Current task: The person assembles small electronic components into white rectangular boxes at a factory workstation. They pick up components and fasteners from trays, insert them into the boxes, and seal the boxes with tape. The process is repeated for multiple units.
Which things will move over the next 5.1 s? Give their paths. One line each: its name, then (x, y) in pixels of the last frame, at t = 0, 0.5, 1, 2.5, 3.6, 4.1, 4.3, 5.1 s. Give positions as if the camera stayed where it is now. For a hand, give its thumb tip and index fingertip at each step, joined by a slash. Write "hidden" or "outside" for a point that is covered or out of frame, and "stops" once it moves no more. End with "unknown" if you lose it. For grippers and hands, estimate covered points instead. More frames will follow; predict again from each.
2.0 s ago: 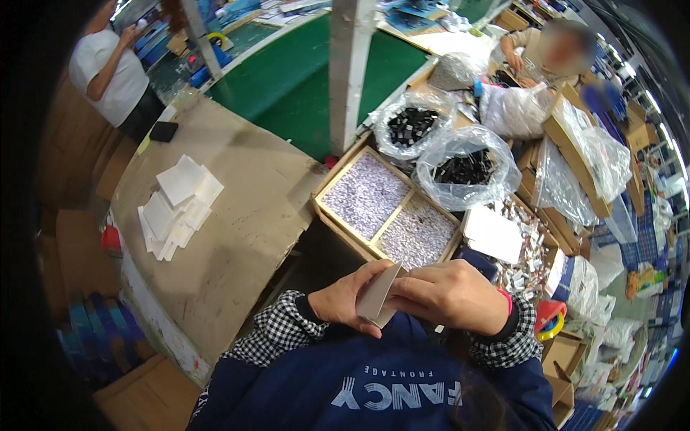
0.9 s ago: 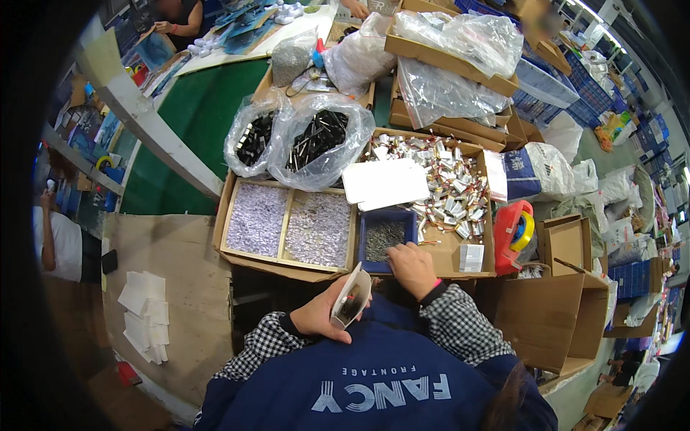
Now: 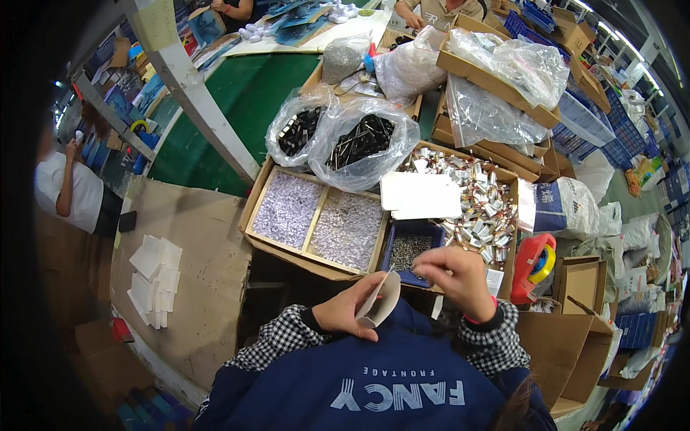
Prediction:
small white cardboard box: (378, 298) (385, 295) (382, 311) (386, 313) (390, 313) (393, 319) stops
left hand: (374, 343)/(391, 276) (371, 341)/(412, 281) (358, 323)/(405, 297) (387, 301)/(396, 280) (387, 296)/(399, 281) (396, 308)/(402, 289) (404, 316)/(401, 278) (387, 288)/(398, 286)
right hand: (419, 268)/(418, 261) (419, 286)/(416, 273) (406, 302)/(401, 293) (410, 300)/(403, 281) (418, 295)/(403, 279) (413, 305)/(404, 297) (407, 308)/(399, 300) (416, 303)/(408, 295)

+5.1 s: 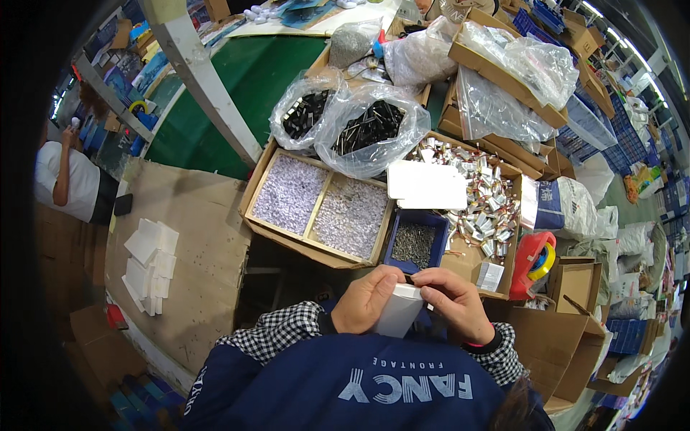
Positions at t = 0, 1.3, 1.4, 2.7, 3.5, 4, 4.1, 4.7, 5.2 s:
small white cardboard box: (399, 310) (390, 316) (391, 317) (404, 308) (412, 301) (404, 298) (402, 298) (383, 294) (424, 248)
strip of clear tape: hidden hidden hidden hidden (533, 282) (515, 299) (514, 300) (509, 295) (462, 273)
left hand: (393, 279)/(404, 277) (391, 314)/(396, 296) (390, 318)/(395, 299) (392, 297)/(396, 287) (402, 286)/(405, 276) (396, 281)/(399, 271) (392, 280)/(397, 269) (362, 282)/(371, 268) (406, 257)/(415, 240)
right hand: (422, 295)/(414, 287) (408, 314)/(412, 295) (411, 315)/(414, 297) (456, 293)/(455, 284) (536, 286)/(533, 285) (521, 304)/(515, 304) (520, 303)/(514, 303) (510, 299)/(506, 298) (477, 276)/(471, 280)

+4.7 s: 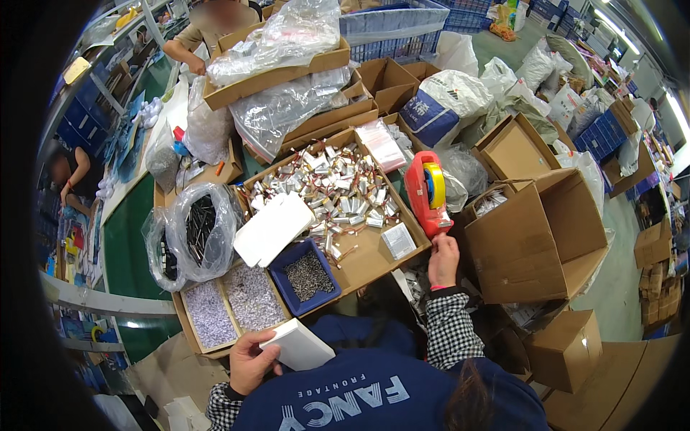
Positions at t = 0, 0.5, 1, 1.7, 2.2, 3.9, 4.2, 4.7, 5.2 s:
small white cardboard box: (299, 346) (284, 295) (267, 315) (269, 318) (269, 315) (255, 373) (234, 385) (223, 397) (208, 404)
strip of clear tape: (440, 234) (332, 286) (280, 319) (282, 320) hidden hidden hidden hidden hidden
left hand: (274, 350)/(271, 335) (280, 311)/(272, 296) (278, 325)/(252, 307) (284, 335)/(255, 320) (280, 333)/(265, 319) (256, 361)/(243, 348) (227, 388)/(220, 382) (213, 402)/(214, 404) (213, 393)/(209, 391)
right hand: (444, 235)/(440, 238) (346, 278)/(347, 284) (285, 318)/(287, 317) (284, 323)/(288, 320) (285, 321)/(290, 320) (257, 352)/(244, 335) outside unknown

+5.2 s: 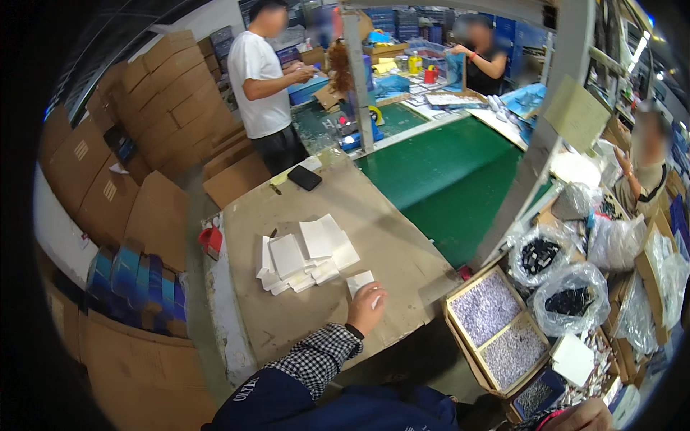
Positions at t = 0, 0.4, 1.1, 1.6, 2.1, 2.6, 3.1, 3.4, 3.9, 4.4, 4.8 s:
red plastic stool: hidden hidden outside outside outside (437, 415) (442, 391) (442, 391) hidden hidden hidden
handful of small black screwdrivers: hidden hidden hidden hidden hidden hidden hidden hidden hidden (576, 284) (560, 295)
left hand: (382, 300)/(383, 294) (433, 371)/(437, 368) (402, 363)/(413, 351) (410, 361)/(416, 348) (414, 367)/(416, 355) (408, 372)/(409, 361) (399, 366)/(395, 361) (404, 376)/(401, 373) (484, 387)/(490, 387) (528, 264)/(533, 247) (532, 276)/(544, 244)

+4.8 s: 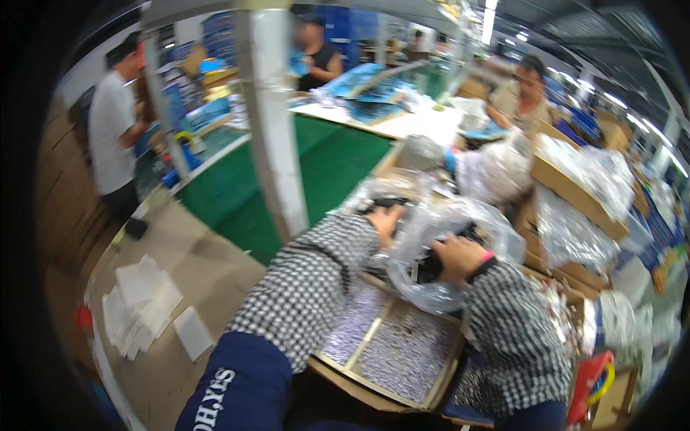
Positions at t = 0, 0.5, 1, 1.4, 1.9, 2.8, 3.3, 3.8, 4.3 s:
handful of black USB plugs: hidden hidden hidden (394, 213) (393, 185) (537, 380) (521, 397) stops
handful of small black screwdrivers: (444, 256) (446, 261) (440, 265) (464, 247) (522, 249) (545, 399) (517, 406) stops
left hand: (398, 249)/(399, 208) (407, 240)/(412, 221) (404, 232)/(406, 229) (392, 222)/(393, 217) (404, 200)/(406, 195) (534, 389)/(537, 387) (540, 385)/(542, 376) (440, 407)/(454, 406) (370, 385)/(382, 381)
right hand: (441, 280)/(433, 249) (445, 280)/(439, 257) (445, 271)/(437, 263) (461, 257)/(457, 247) (507, 248)/(507, 238) (541, 398)/(546, 392) (539, 401)/(546, 389) (542, 374)/(545, 367) (439, 254)/(454, 253)

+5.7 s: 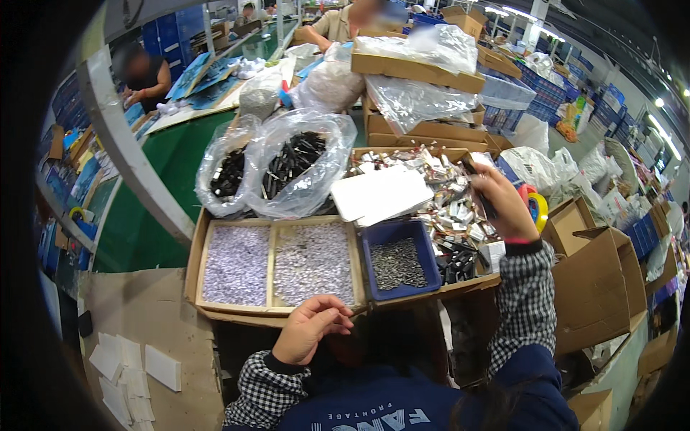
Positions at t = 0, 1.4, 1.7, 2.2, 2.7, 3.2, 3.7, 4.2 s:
white folding box blank: (381, 194) (368, 200) (368, 201) (373, 195) (338, 265) (357, 343) (423, 296) (436, 335)
left hand: (332, 309)/(340, 306) (317, 313)/(316, 311) (309, 316)/(307, 312) (313, 313)/(311, 307) (374, 327)/(316, 232) (359, 371)/(333, 315) (412, 323)/(407, 261) (429, 359)/(418, 311)
right hand: (474, 181)/(465, 166) (386, 222)/(359, 183) (387, 223)/(357, 179) (402, 214)/(371, 171) (349, 324)/(332, 237) (374, 347)/(360, 323) (433, 299)/(425, 270) (454, 343)/(429, 307)

